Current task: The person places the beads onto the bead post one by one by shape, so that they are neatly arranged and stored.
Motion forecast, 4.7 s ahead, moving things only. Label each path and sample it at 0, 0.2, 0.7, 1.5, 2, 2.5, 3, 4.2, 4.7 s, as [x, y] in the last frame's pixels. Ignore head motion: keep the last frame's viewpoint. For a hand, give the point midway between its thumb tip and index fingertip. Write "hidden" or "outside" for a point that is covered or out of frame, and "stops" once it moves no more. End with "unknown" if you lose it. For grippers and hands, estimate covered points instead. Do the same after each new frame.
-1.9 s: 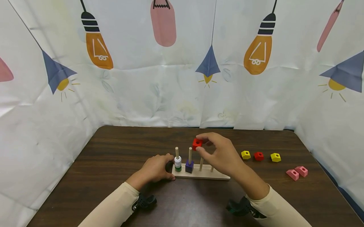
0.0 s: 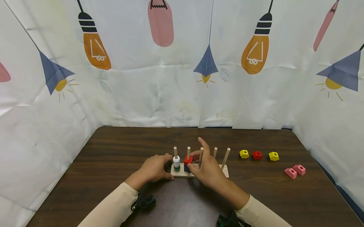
yellow polygonal bead: [244, 154] [244, 154] [244, 154] [244, 154] [244, 154] [244, 154] [240, 156] [232, 146] [229, 140]
right hand: [188, 153] [187, 157] [195, 175] [225, 177] [240, 159] [239, 157] [236, 158] [229, 146] [226, 141]

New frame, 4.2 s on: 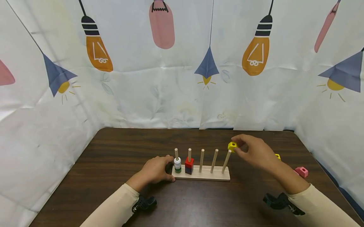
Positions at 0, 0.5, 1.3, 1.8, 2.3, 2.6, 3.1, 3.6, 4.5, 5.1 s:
yellow polygonal bead: [233, 147] [229, 142] [216, 141] [208, 144] [203, 147] [202, 150] [202, 152] [202, 159] [201, 169] [200, 169]
right hand: [230, 147] [227, 142] [214, 142] [205, 145] [199, 148] [198, 151] [198, 150] [203, 150] [202, 160] [202, 162]

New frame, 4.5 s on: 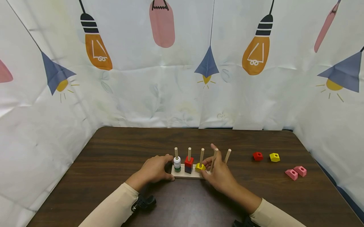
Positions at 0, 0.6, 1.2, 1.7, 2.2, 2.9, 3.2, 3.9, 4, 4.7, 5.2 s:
red polygonal bead: [258, 156] [258, 156] [258, 156] [258, 156] [258, 156] [255, 157] [250, 158] [238, 156] [237, 154] [232, 142] [223, 140]
right hand: [201, 159] [201, 162] [210, 178] [235, 172] [253, 159] [252, 159] [248, 161] [236, 156] [235, 154] [230, 142] [221, 141]

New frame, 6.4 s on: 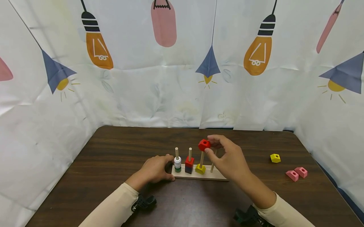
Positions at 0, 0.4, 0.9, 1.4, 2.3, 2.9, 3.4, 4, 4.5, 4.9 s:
red polygonal bead: [204, 145] [203, 148] [203, 153] [202, 162] stops
yellow polygonal bead: [275, 158] [275, 158] [275, 158] [275, 158] [275, 158] [275, 158] [275, 158] [275, 158] [269, 159] [256, 158]
right hand: [202, 147] [201, 149] [202, 151] [203, 155] [204, 170] [223, 183] [249, 166] [270, 159] [268, 161] [255, 158]

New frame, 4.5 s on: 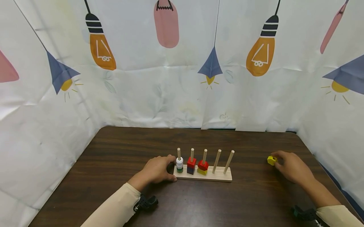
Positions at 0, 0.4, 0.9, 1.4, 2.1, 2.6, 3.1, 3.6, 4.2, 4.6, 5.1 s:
yellow polygonal bead: [272, 160] [259, 159] [247, 152] [242, 147] [229, 142] [217, 144] [209, 146] [205, 149] [204, 155] [204, 159] [203, 161]
right hand: [270, 162] [258, 159] [245, 153] [240, 146] [227, 143] [215, 144] [206, 147] [202, 149] [203, 150] [206, 151] [206, 156]

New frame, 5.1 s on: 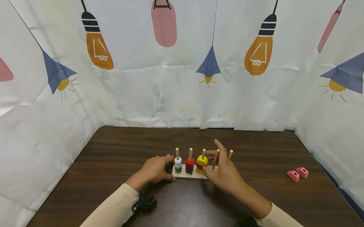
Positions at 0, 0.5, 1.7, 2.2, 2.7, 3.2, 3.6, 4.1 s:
pink angular bead: [293, 176] [293, 176] [293, 176] [292, 176] [287, 175] [275, 170] [264, 169] [251, 163]
right hand: [205, 156] [210, 173] [283, 175] [287, 178] [284, 179] [274, 176] [262, 173] [249, 166]

